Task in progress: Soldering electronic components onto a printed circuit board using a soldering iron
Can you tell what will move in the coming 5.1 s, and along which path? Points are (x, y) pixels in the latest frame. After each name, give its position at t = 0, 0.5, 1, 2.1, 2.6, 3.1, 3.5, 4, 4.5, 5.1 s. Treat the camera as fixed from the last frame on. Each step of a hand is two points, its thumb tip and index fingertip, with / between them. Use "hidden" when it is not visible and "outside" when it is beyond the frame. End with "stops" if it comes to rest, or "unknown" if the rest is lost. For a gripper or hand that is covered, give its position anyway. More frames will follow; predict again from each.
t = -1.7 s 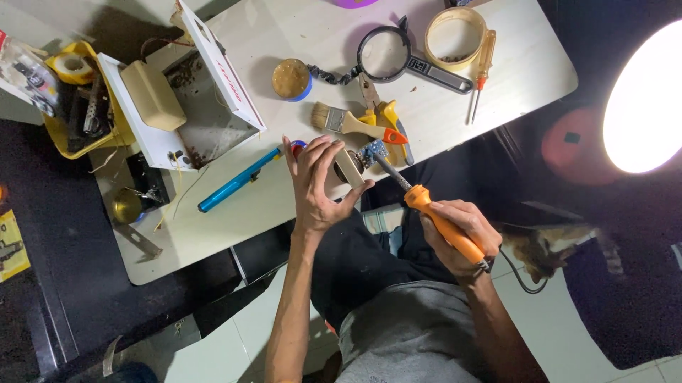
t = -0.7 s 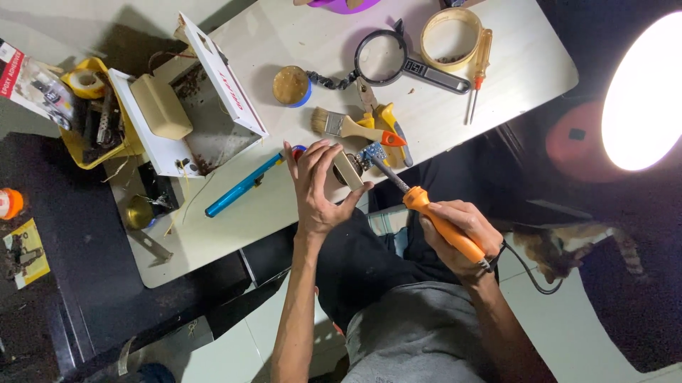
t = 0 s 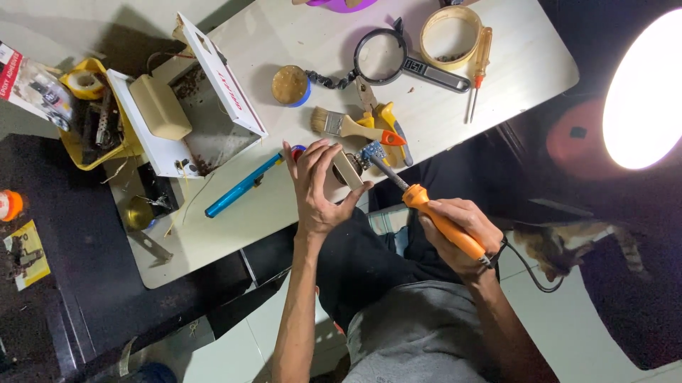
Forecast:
right hand: (422, 214)/(431, 207) (419, 212)/(428, 205) (420, 216)/(428, 207) (420, 212)/(428, 203) (420, 213)/(428, 203) (419, 211)/(428, 203) (416, 209)/(422, 200) stops

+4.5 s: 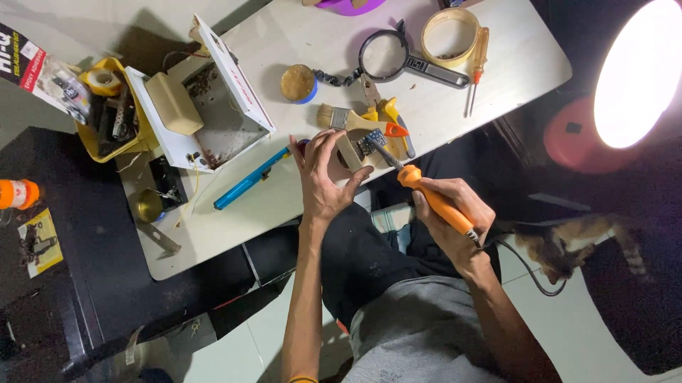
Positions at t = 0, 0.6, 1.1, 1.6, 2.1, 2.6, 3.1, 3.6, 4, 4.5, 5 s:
orange soldering iron: (422, 188) (422, 188) (423, 188) (432, 178) (428, 180) (427, 182) (425, 182) (427, 184) (431, 181) (427, 181) (424, 181)
right hand: (415, 190)/(420, 182) (415, 192)/(420, 183) (417, 197)/(418, 186) (427, 173)/(431, 167) (418, 181)/(425, 170) stops

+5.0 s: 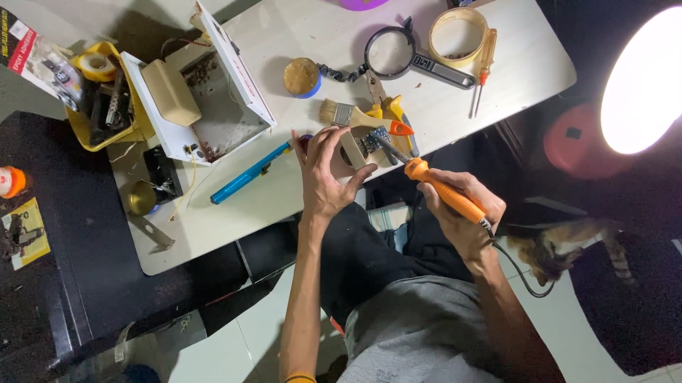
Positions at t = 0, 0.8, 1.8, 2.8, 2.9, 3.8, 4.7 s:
orange soldering iron: (429, 180) (434, 181) (432, 181) (453, 204) (452, 203) (445, 195) (443, 193)
beige block with attached blue circuit board: (359, 147) (359, 146) (358, 147) (365, 159) stops
right hand: (425, 182)/(431, 173) (428, 183)/(436, 175) (424, 184)/(432, 175) (448, 203)/(456, 196) (446, 201)/(454, 192) (440, 196)/(446, 188) (438, 194)/(445, 186)

